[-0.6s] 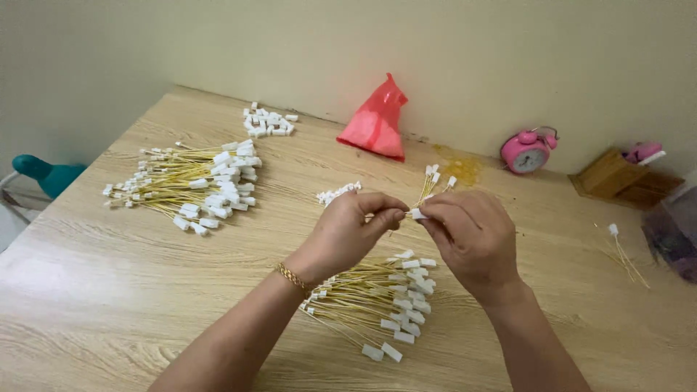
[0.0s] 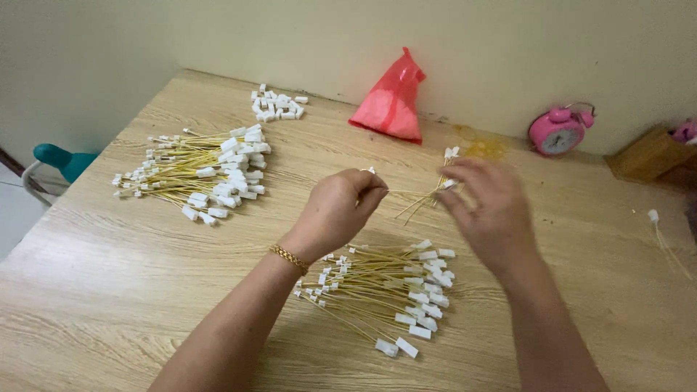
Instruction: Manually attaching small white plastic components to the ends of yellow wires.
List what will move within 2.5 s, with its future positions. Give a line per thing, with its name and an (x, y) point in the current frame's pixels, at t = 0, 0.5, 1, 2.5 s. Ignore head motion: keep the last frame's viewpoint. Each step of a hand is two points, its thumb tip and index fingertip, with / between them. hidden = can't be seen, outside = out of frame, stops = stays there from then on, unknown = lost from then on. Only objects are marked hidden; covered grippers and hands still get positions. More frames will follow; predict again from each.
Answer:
left hand: (383, 194)/(380, 194) (387, 188)/(394, 187) (392, 192)/(395, 192) (320, 154)/(320, 155)
right hand: (437, 195)/(450, 173) (414, 194)/(415, 192) (413, 197)/(413, 193) (418, 201)/(420, 202)

